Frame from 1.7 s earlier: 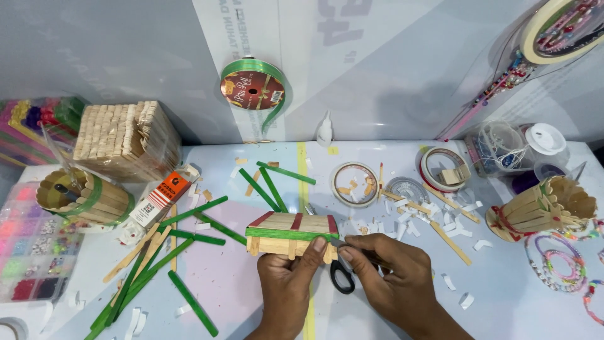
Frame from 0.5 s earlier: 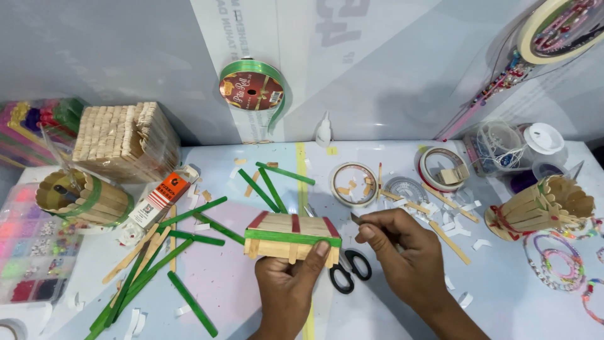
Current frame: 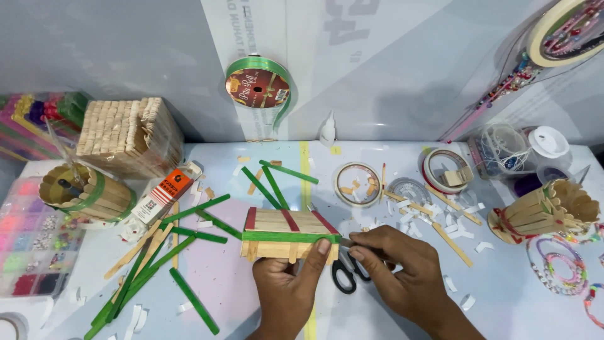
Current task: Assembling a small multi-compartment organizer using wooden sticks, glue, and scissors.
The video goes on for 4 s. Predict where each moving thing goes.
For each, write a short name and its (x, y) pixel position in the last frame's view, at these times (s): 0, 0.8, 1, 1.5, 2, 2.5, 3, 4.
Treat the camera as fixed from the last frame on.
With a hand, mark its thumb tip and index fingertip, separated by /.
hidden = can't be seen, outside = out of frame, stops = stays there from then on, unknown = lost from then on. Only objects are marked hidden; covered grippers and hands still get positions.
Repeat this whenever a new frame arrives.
wooden stick organizer with green and red trim: (291, 235) (294, 236) (294, 235) (293, 234) (290, 239) (285, 230) (304, 235) (293, 226)
yellow utility knife: (368, 252) (368, 252) (373, 241) (390, 259) (378, 271) (395, 236) (371, 213) (368, 215)
left hand: (326, 242)/(312, 275) (328, 244)/(318, 271) (326, 245)/(314, 272) (333, 251)/(332, 246) (342, 255)/(338, 251) (331, 249)/(327, 248) (300, 222)/(293, 237) (265, 219)/(264, 229)
right hand: (355, 251)/(352, 238) (352, 251)/(352, 240) (358, 242)/(357, 234) (357, 246)/(354, 237) (356, 246)/(362, 245) (370, 234)/(369, 221) (376, 226)/(363, 203) (369, 225)/(362, 207)

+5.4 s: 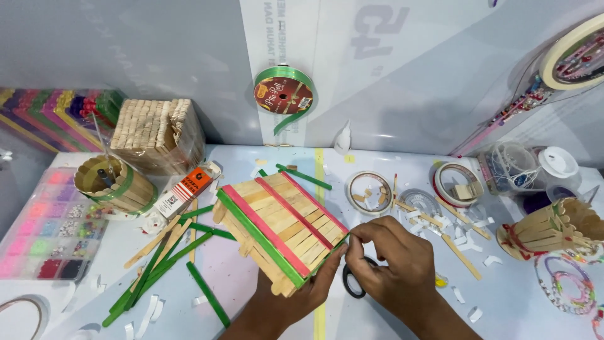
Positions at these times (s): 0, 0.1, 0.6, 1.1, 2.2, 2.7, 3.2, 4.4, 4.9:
wooden stick organizer with green and red trim: (280, 230) (282, 230) (279, 229) (277, 223) (289, 224) (284, 218) (289, 221) (250, 211) (255, 234)
yellow utility knife: (387, 267) (387, 267) (396, 243) (390, 260) (384, 253) (387, 247) (387, 244) (384, 238) (381, 221)
left hand: (333, 254)/(343, 239) (333, 251)/(342, 239) (337, 256)/(342, 241) (335, 243)/(326, 235) (323, 230)/(321, 254) (314, 225)/(311, 255) (312, 226)/(297, 250) (297, 221)/(289, 216) (319, 261)/(328, 242)
right hand: (352, 238)/(358, 235) (354, 236)/(361, 237) (368, 227)/(360, 218) (357, 238)/(353, 224) (360, 246)/(341, 238) (365, 240)/(350, 231) (360, 243)/(349, 230) (384, 246)/(390, 243) (375, 227)/(374, 219)

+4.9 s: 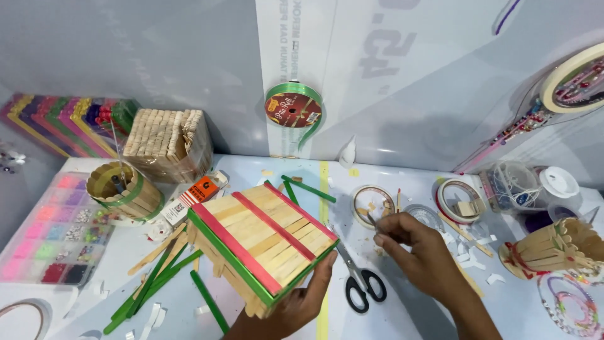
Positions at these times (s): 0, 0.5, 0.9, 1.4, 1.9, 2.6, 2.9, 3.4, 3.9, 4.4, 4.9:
wooden stick organizer with green and red trim: (261, 244) (270, 242) (280, 239) (291, 237) (295, 239) (298, 239) (299, 239) (300, 243) (286, 250) (278, 256) (289, 237)
yellow utility knife: (385, 234) (369, 257) (365, 261) (370, 263) (387, 261) (390, 254) (383, 265) (391, 250) (395, 269) (392, 279) (381, 274)
left hand: (322, 273)/(333, 253) (337, 263)/(317, 254) (331, 260)/(321, 247) (331, 254)/(328, 264) (333, 258)/(332, 265) (334, 259)/(332, 266) (335, 259)/(336, 276) (335, 266)/(335, 267) (340, 277)/(343, 265) (341, 284)/(349, 265) (324, 246)/(324, 260)
right hand: (378, 240)/(378, 232) (369, 261)/(362, 241) (364, 263)/(360, 243) (368, 261)/(364, 247) (374, 259)/(367, 247) (385, 256)/(381, 240) (374, 266)/(367, 251) (381, 251)/(381, 236) (366, 261)/(361, 246) (362, 268)/(366, 259) (355, 283)/(359, 270)

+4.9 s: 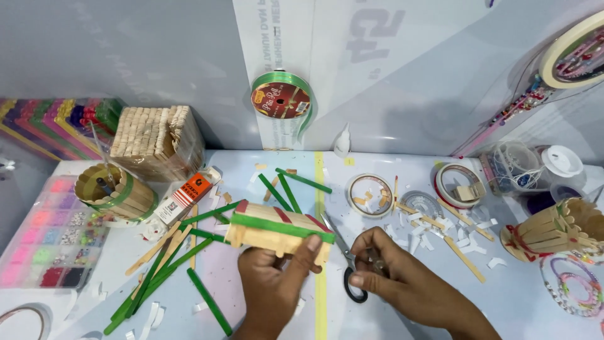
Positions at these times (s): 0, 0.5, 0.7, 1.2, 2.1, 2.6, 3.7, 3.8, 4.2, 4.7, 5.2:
wooden stick organizer with green and red trim: (280, 232) (288, 226) (293, 226) (300, 227) (301, 230) (302, 230) (305, 231) (305, 231) (306, 231) (299, 228) (300, 223)
yellow utility knife: (377, 264) (395, 281) (392, 282) (369, 298) (367, 297) (368, 298) (369, 299) (369, 299) (373, 300) (380, 277) (379, 268)
left hand: (316, 241)/(317, 254) (317, 237)/(318, 251) (322, 238)/(326, 251) (327, 239)/(326, 259) (329, 240)/(328, 261) (330, 242)/(330, 262) (331, 242)/(329, 263) (331, 242)/(329, 265) (330, 244)/(330, 262) (324, 243)/(322, 258) (332, 257)/(337, 255)
right hand: (351, 275)/(356, 262) (386, 231)/(348, 251) (372, 241)/(353, 244) (355, 258)/(340, 275) (353, 260)/(335, 277) (353, 261)/(336, 280) (353, 261)/(335, 282) (353, 263)/(336, 282) (355, 268)/(336, 286) (369, 246)/(348, 252) (371, 240)/(351, 247)

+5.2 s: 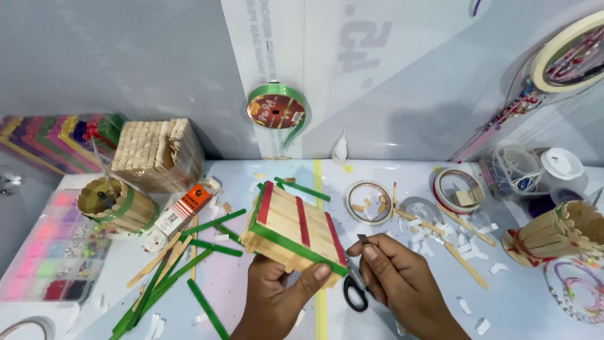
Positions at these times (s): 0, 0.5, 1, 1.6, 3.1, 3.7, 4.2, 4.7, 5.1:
wooden stick organizer with green and red trim: (294, 233) (288, 230) (289, 229) (289, 222) (351, 221) (339, 217) (341, 217) (349, 213) (350, 213)
yellow utility knife: (377, 276) (377, 268) (375, 268) (373, 235) (365, 285) stops
left hand: (327, 266)/(332, 264) (332, 266)/(331, 263) (329, 263)/(325, 271) (333, 261)/(329, 254) (318, 250)/(295, 193) (291, 238)/(271, 185) (302, 244)/(266, 187) (296, 236)/(276, 190) (301, 235)/(281, 190)
right hand: (368, 248)/(348, 255) (344, 269)/(352, 267) (353, 259)/(349, 264) (378, 242)/(368, 222) (376, 244)/(378, 195) (380, 248)/(363, 198) (385, 241)/(365, 196) (392, 234)/(367, 206) (389, 238)/(373, 194)

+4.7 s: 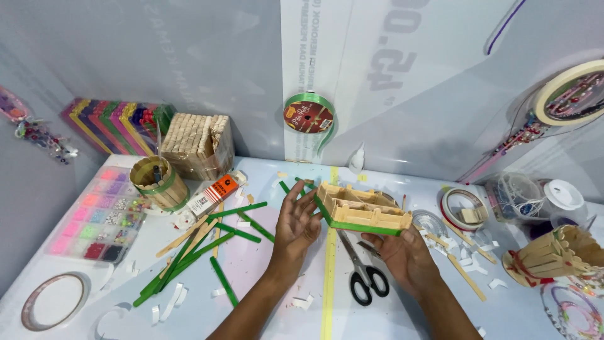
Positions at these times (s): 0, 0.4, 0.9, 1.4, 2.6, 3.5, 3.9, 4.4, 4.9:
wooden stick organizer with green and red trim: (364, 210) (366, 209) (371, 202) (369, 205) (346, 229) (352, 220) (339, 220) (338, 224) (332, 225)
left hand: (318, 221)/(302, 182) (323, 220)/(308, 182) (321, 217)/(323, 206) (312, 217)/(316, 205) (305, 210)/(310, 177) (302, 271)/(306, 168) (331, 251)/(296, 170) (338, 264)/(297, 174) (331, 258)/(338, 211)
right hand: (402, 231)/(380, 206) (399, 234)/(386, 196) (394, 241)/(413, 185) (374, 256)/(425, 182) (357, 267)/(391, 200) (372, 280)/(385, 202) (366, 272)/(364, 207) (363, 279)/(381, 197) (352, 288)/(373, 202)

